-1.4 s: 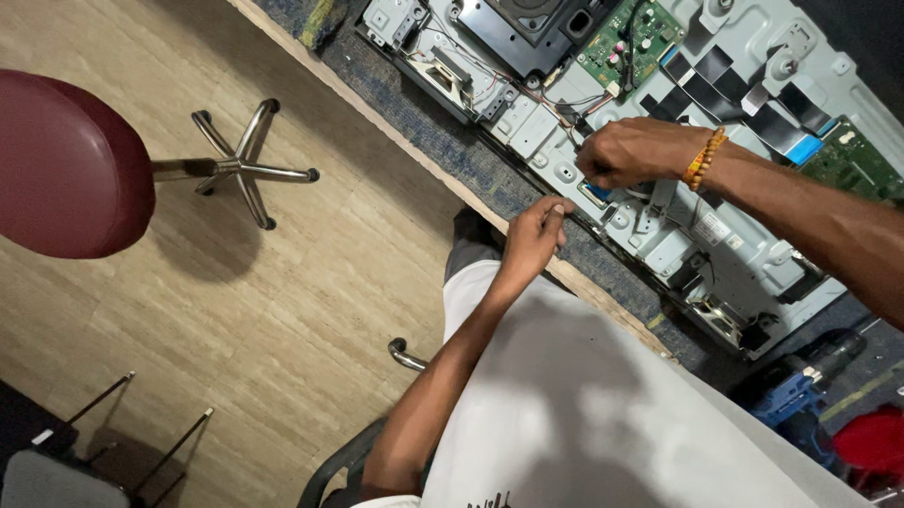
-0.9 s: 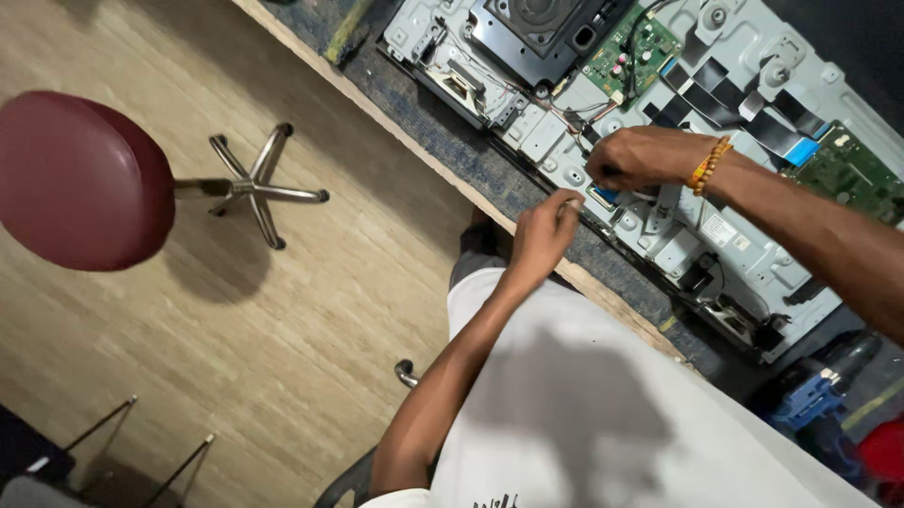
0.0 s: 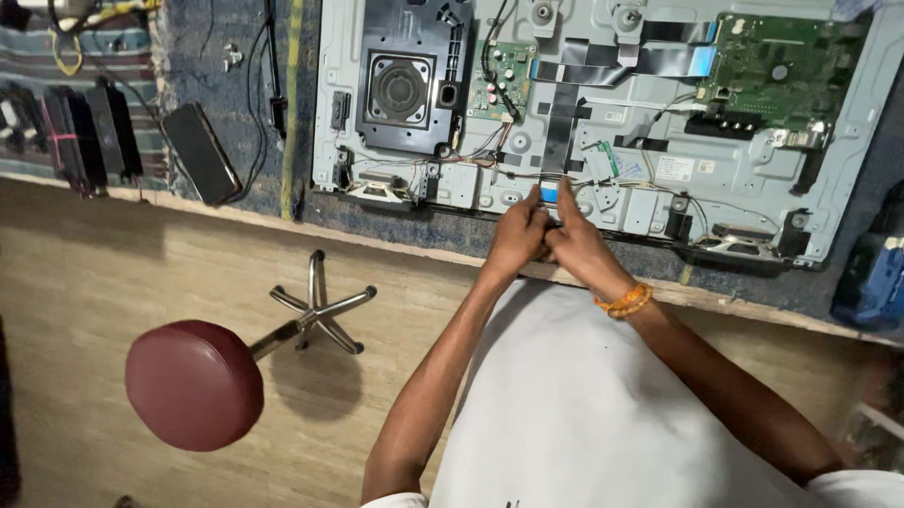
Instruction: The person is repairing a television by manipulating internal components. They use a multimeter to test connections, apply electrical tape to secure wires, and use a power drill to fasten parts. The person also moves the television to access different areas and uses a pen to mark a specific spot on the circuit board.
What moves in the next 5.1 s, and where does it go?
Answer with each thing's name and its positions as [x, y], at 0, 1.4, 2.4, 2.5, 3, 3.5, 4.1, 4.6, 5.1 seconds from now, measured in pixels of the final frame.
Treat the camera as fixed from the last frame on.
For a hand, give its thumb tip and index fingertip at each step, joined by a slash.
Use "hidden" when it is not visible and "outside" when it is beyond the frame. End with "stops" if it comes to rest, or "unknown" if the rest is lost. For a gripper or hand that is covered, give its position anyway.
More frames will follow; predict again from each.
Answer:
left hand: [541, 209]/[538, 187] [533, 222]/[517, 184] [520, 196]/[531, 202] [515, 193]/[529, 200] [512, 196]/[526, 200] [524, 209]/[518, 192] [523, 187]/[526, 199] [532, 176]/[536, 179] [531, 176]/[535, 183]
right hand: [556, 233]/[571, 175] [551, 206]/[565, 178] [544, 203]/[558, 175] [545, 204]/[560, 173] [544, 198]/[556, 175] [543, 199]/[560, 196] [553, 198]/[545, 178] [544, 181]/[542, 184] [545, 179]/[543, 183]

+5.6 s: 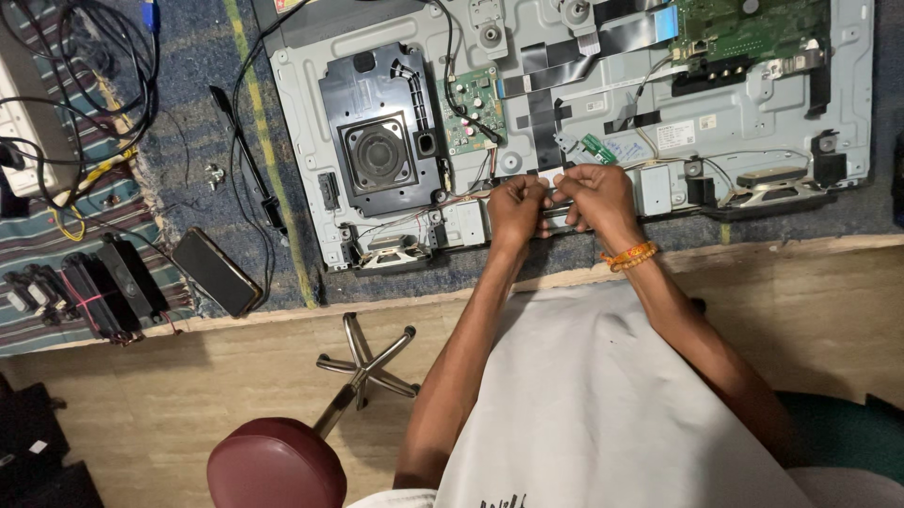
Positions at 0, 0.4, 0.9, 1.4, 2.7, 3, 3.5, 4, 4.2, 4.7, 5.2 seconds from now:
wooden tool drawer with grey front: hidden hidden hidden hidden hidden hidden hidden hidden hidden [69, 363] [84, 389]
left hand: [542, 181]/[547, 186] [545, 182]/[551, 182] [538, 212]/[540, 195] [511, 235]/[509, 224] [431, 340]/[439, 346] [324, 363]/[327, 363] [91, 354]/[93, 351] outside/[11, 336] outside/[4, 322] [49, 396]/[63, 380] [83, 436]/[94, 422]
right hand: [559, 180]/[557, 184] [560, 183]/[559, 185] [590, 186]/[593, 165] [614, 167]/[628, 157] [411, 294]/[402, 286] [298, 368]/[295, 355] [151, 383]/[159, 373] [91, 388]/[98, 376] [105, 410]/[112, 395] [52, 449]/[64, 438] [42, 384]/[42, 375]

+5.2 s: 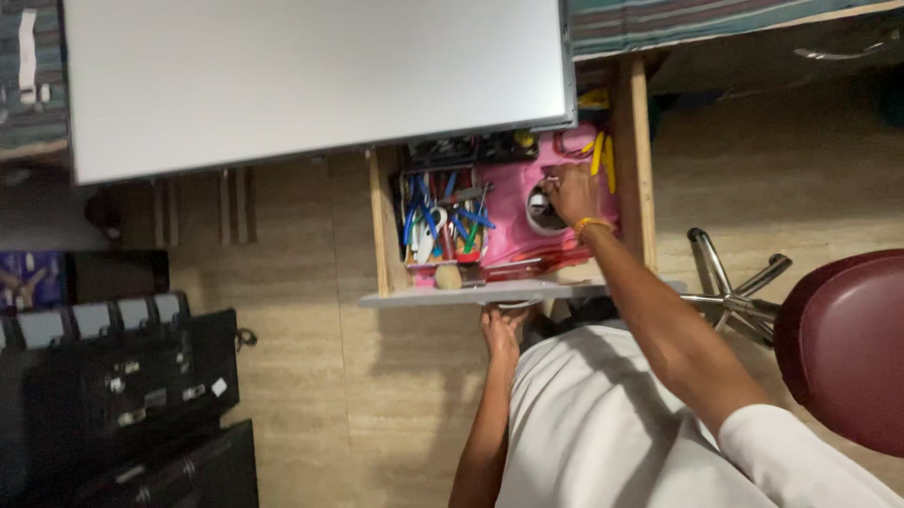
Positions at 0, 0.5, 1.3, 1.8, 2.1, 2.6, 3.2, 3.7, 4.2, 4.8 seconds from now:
wooden tool drawer with grey front: [516, 226] [495, 185] hidden hidden hidden hidden hidden hidden hidden hidden
blue craft knife: hidden [869, 159] outside outside outside outside outside outside outside outside
left hand: [492, 296]/[492, 285] [520, 243]/[535, 258] outside outside outside outside outside outside outside outside
right hand: [541, 178]/[546, 165] outside outside outside outside outside outside outside outside outside

